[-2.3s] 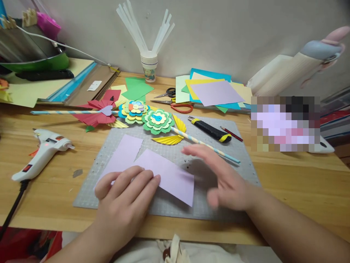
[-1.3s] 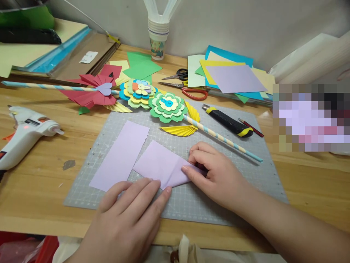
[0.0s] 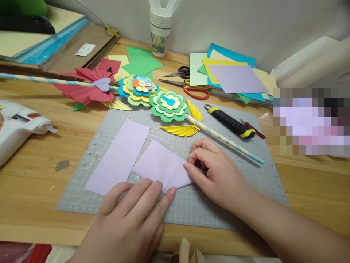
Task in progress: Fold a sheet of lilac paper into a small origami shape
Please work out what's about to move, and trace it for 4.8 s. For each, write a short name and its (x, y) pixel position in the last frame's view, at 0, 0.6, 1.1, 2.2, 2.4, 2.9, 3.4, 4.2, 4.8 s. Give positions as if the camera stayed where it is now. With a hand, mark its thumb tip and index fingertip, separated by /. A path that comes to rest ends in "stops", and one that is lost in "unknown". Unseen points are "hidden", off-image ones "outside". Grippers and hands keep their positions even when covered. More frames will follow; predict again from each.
folded lilac origami paper: (164, 167) (164, 166) (163, 166) (162, 163) (163, 162) (162, 163) (163, 162) (171, 163) (171, 165)
left hand: (164, 213)/(174, 192) (165, 212)/(172, 189) (164, 213)/(171, 190) (168, 216)/(174, 191) (169, 215)/(174, 193) (172, 212)/(175, 192) (169, 213)/(177, 194) (166, 210)/(179, 195) (173, 210)/(189, 191)
right hand: (189, 164)/(192, 170) (189, 164)/(192, 171) (189, 163)/(192, 171) (189, 163)/(192, 170) (189, 163)/(192, 170) (190, 163)/(191, 169) (181, 195)/(173, 172) (190, 214)/(179, 184) (228, 205)/(209, 179)

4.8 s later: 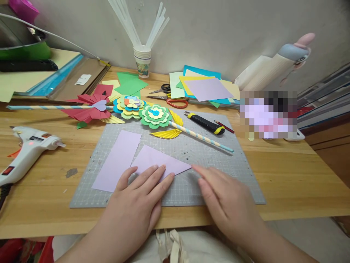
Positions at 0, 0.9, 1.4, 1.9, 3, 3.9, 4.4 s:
folded lilac origami paper: (160, 161) (159, 161) (157, 157) (160, 151) (160, 165) stops
left hand: (164, 195)/(175, 178) (156, 187)/(161, 177) (161, 175)/(159, 182) (162, 169)/(166, 165) (152, 178)/(151, 173) (148, 201)/(161, 186) (155, 201)/(162, 184)
right hand: (201, 181)/(190, 168) (179, 180)/(172, 168) (173, 175)/(170, 170) (180, 162)/(165, 156) (184, 191)/(176, 193) (171, 164)/(177, 170) (171, 164)/(174, 169)

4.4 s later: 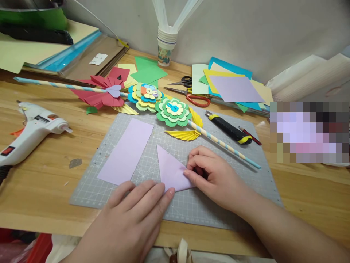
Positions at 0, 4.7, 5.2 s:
folded lilac origami paper: (173, 172) (184, 183) (178, 181)
left hand: (166, 215)/(174, 194) (160, 211)/(170, 198) (162, 209)/(171, 195)

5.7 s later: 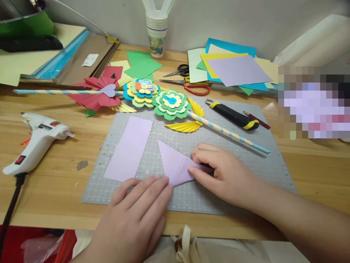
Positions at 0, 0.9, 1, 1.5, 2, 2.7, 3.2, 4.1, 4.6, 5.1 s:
left hand: (165, 202)/(174, 190) (165, 205)/(177, 191) (165, 206)/(177, 191) (166, 205)/(177, 191) (168, 203)/(177, 188) (167, 204)/(176, 190) (168, 201)/(175, 191) (174, 205)/(178, 197) (173, 204)/(177, 201) (173, 205)/(182, 201)
right hand: (193, 168)/(202, 175) (189, 164)/(196, 169) (189, 165)/(196, 169) (190, 163)/(196, 167) (190, 162)/(195, 166) (190, 162)/(195, 167) (190, 162)/(194, 166) (190, 160)/(195, 166) (193, 168)/(189, 161) (182, 207)/(174, 184)

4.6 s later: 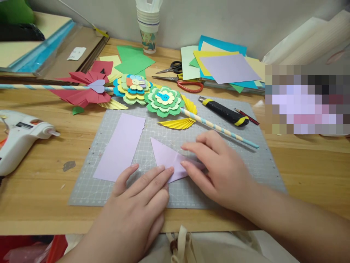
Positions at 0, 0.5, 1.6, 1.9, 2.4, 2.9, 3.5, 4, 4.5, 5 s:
folded lilac origami paper: (168, 159) (174, 162) (177, 160) (174, 162) (172, 163) (171, 164) (179, 151) (188, 140) (199, 125) (201, 131)
lilac paper strip: (121, 147) (121, 147) (121, 147) (121, 147) (121, 147) (123, 143) (123, 121) (159, 69) stops
left hand: (166, 201)/(170, 199) (166, 203)/(175, 198) (183, 196)/(187, 179) (161, 200)/(169, 185) (159, 190)/(168, 184) (123, 157)/(120, 139) (135, 100)/(127, 103) (154, 46)/(147, 61) (186, 121)/(177, 131) (183, 121)/(175, 136)
right hand: (186, 165)/(181, 158) (175, 205)/(167, 182) (205, 186)/(192, 170) (207, 184)/(192, 173) (184, 177)/(176, 150) (185, 174)/(191, 174) (194, 163)/(194, 165) (199, 152)/(195, 151) (214, 137)/(214, 133) (231, 128)/(228, 130)

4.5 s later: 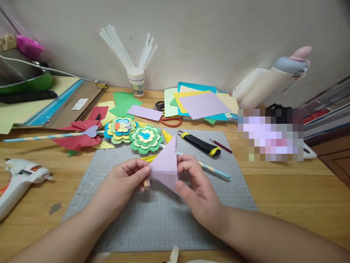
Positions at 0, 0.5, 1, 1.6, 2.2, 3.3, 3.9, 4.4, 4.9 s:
folded lilac origami paper: (167, 168) (167, 174) (179, 197) (179, 188) (170, 169) (162, 187) (163, 184) (157, 177) (157, 186)
left hand: (155, 167)/(152, 172) (155, 165)/(151, 177) (162, 180)/(162, 178) (160, 181)/(162, 177) (156, 171)/(151, 175) (158, 173)/(150, 179) (162, 186)/(160, 191) (157, 172)/(150, 183) (148, 168)/(142, 176)
right hand: (178, 179)/(177, 177) (184, 176)/(187, 174) (167, 191)/(170, 178) (171, 185)/(155, 188) (177, 176)/(176, 160) (167, 180)/(168, 184) (168, 175)/(174, 183) (168, 173)/(172, 186) (165, 206)/(163, 206)

